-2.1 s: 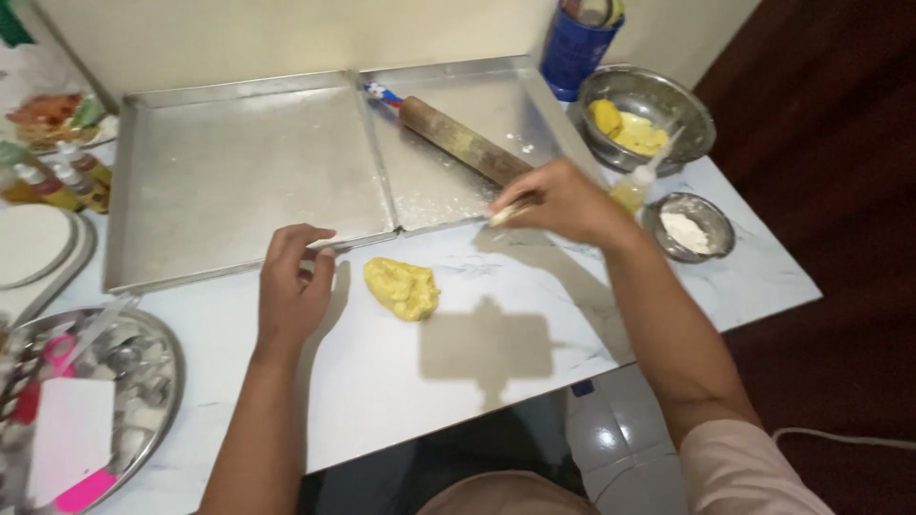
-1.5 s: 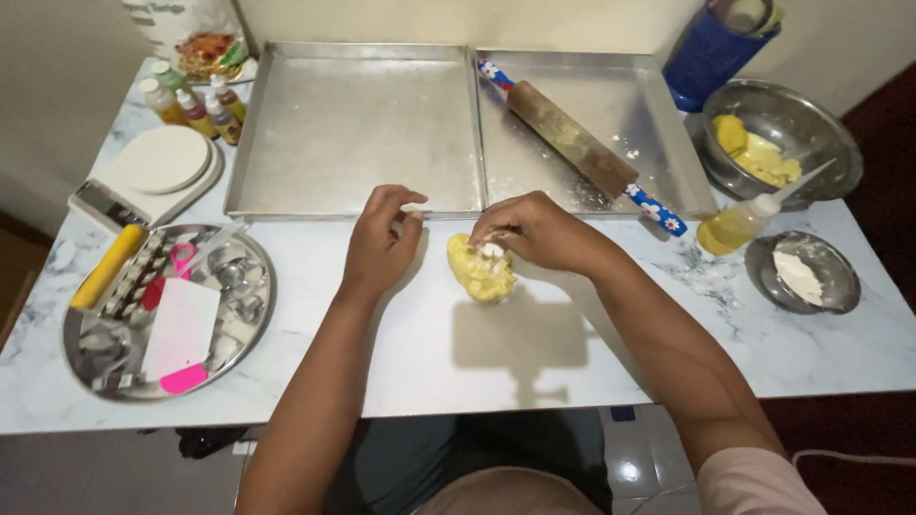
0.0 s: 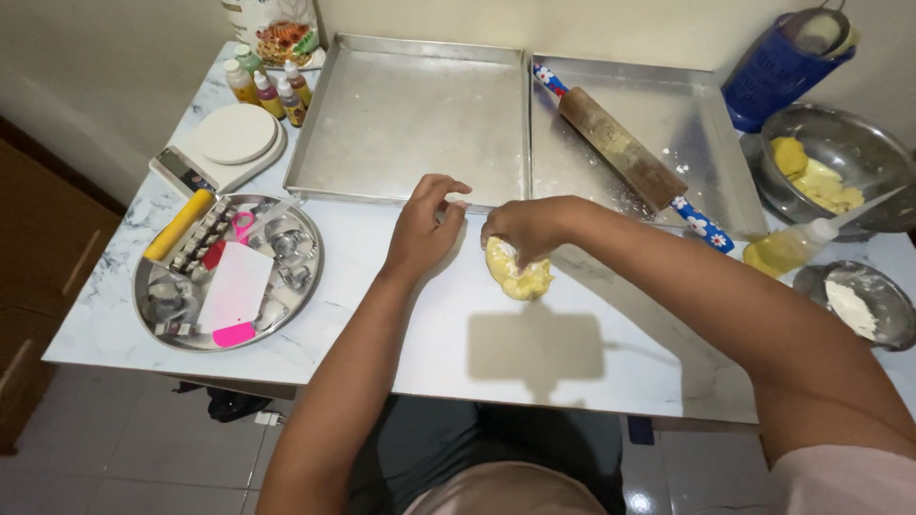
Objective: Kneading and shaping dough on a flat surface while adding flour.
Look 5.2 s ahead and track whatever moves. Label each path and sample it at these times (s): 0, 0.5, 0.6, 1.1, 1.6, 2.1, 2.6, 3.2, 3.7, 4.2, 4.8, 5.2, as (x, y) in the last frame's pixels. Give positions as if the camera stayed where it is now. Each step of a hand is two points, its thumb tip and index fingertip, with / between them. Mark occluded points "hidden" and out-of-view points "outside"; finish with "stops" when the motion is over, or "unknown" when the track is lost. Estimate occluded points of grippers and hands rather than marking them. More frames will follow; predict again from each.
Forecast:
yellow dough lump: (518, 269) (513, 272) (513, 271) (520, 270) (515, 269) (512, 266) (516, 274) (532, 276) (508, 247) (513, 258) (502, 272) (496, 269)
right hand: (525, 276)/(486, 248) (518, 268)/(503, 254) (519, 266)/(504, 252) (517, 240)/(495, 234) (522, 255)/(501, 243) (520, 251)/(502, 240) (522, 278)/(473, 266) (544, 278)/(528, 263) (517, 260)/(513, 225) (533, 264)/(502, 231) (515, 287)/(497, 258) (513, 275)/(500, 262)

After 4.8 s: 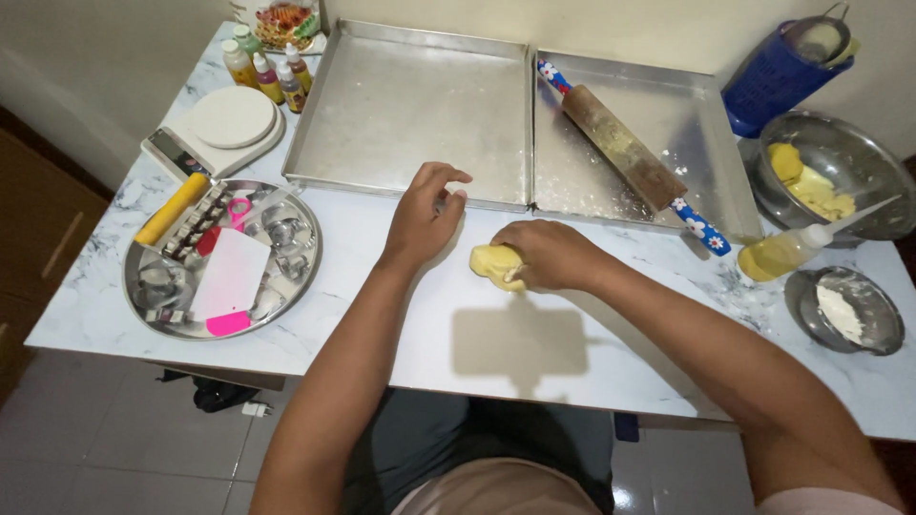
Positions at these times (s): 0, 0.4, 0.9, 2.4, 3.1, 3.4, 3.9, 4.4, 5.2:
right hand: (513, 281)/(496, 251) (512, 269)/(499, 255) (528, 258)/(490, 237) (542, 236)/(503, 224) (547, 265)/(511, 238) (538, 260)/(499, 231) (543, 260)/(506, 228) (531, 284)/(504, 243) (571, 271)/(546, 236)

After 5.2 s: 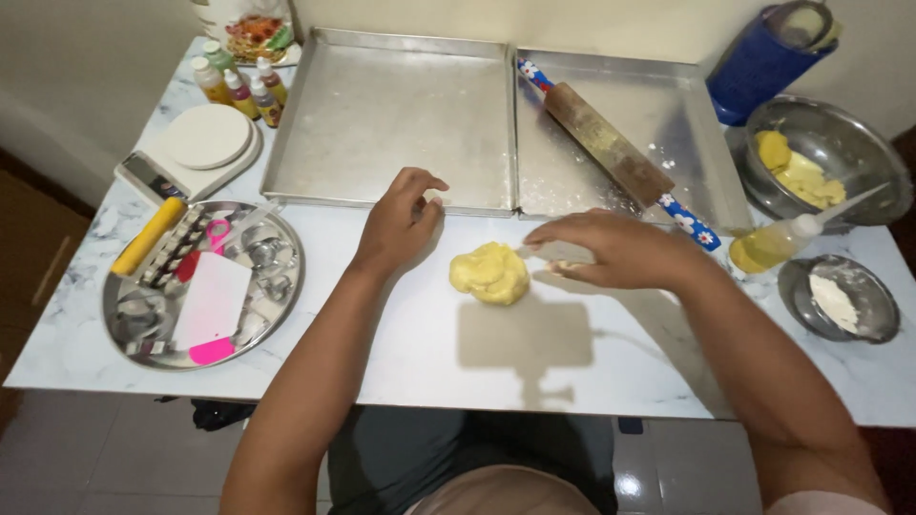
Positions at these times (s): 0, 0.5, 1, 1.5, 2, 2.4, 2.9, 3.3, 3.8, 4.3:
right hand: (554, 276)/(528, 241) (820, 272)/(808, 256) (837, 314)/(820, 281) (850, 320)/(833, 287) (822, 294)/(816, 278) (850, 290)/(839, 272) (738, 276)/(723, 265) (531, 248)/(514, 237) (495, 242)/(479, 235) (502, 240)/(483, 231)

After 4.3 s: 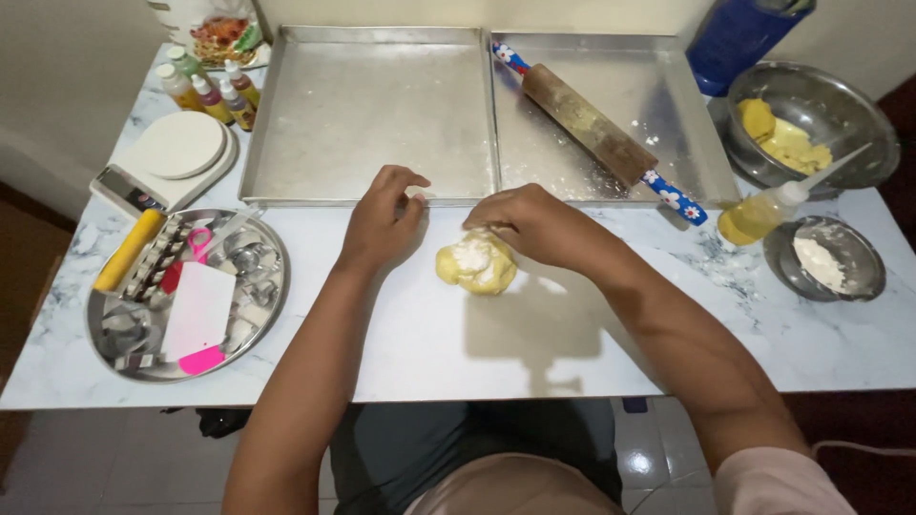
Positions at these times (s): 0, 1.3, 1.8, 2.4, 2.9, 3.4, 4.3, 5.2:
yellow dough lump: (477, 263) (477, 263) (469, 269) (475, 265) (515, 252) (507, 213) (488, 239) (488, 244)
right hand: (486, 233)/(466, 225) (527, 283)/(517, 268) (459, 299)/(427, 263) (466, 288)/(452, 266) (531, 268)/(508, 228) (518, 230)/(506, 179) (499, 251)/(482, 217) (505, 249)/(492, 219)

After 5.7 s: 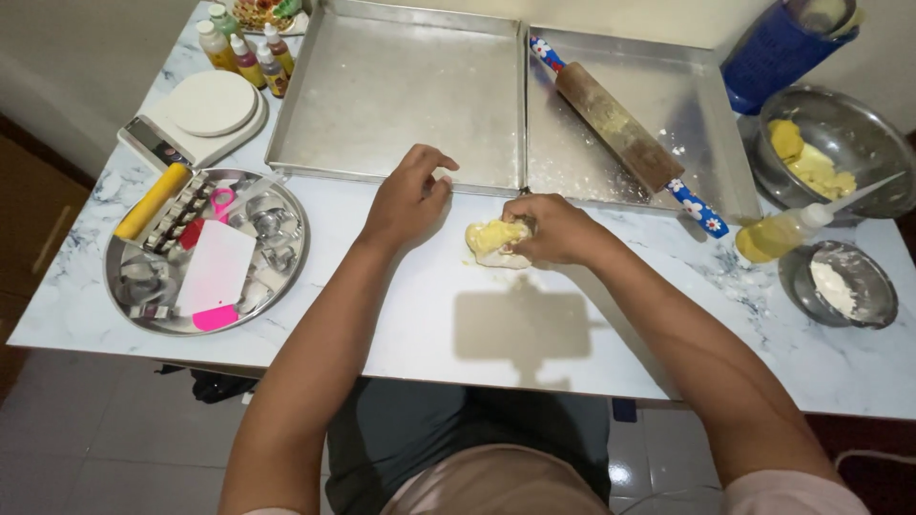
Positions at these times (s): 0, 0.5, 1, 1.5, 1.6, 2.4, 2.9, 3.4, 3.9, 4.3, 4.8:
yellow dough lump: (499, 243) (493, 239) (503, 243) (504, 246) (504, 246) (501, 267) (527, 292) (525, 230) (499, 237) (514, 233) (512, 232)
right hand: (508, 254)/(510, 233) (495, 255)/(506, 235) (525, 220)/(519, 186) (480, 247)/(473, 217) (483, 250)/(482, 236) (514, 303)/(488, 249) (546, 300)/(508, 278) (539, 244)/(518, 214) (514, 240)/(505, 225) (534, 252)/(511, 217) (525, 253)/(503, 215)

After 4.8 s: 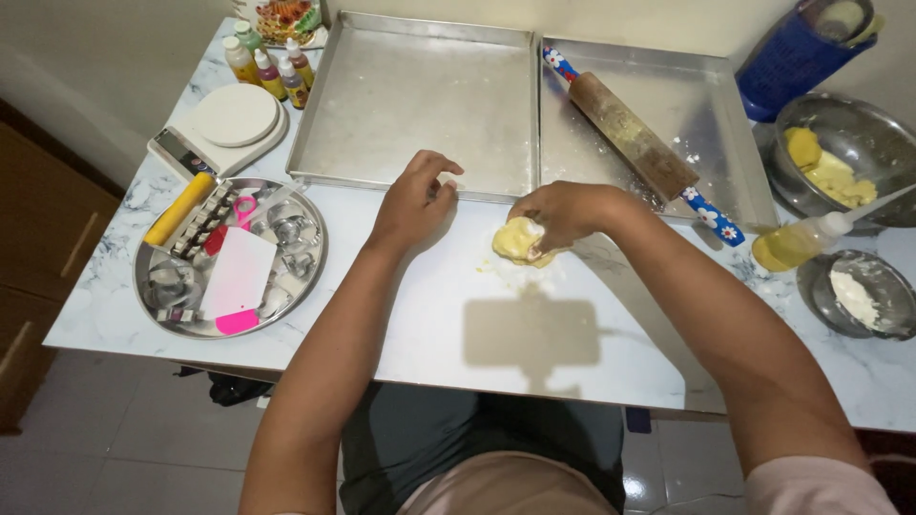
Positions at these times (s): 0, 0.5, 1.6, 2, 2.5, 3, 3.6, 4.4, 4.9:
yellow dough lump: (522, 240) (510, 241) (504, 250) (527, 231) (511, 236) (494, 240) (499, 240) (502, 249) (501, 253)
right hand: (535, 261)/(514, 224) (515, 263)/(511, 230) (508, 269)/(475, 237) (532, 242)/(501, 221) (531, 249)/(499, 212) (505, 229)/(486, 227) (524, 242)/(489, 211) (531, 247)/(494, 222) (519, 270)/(494, 240)

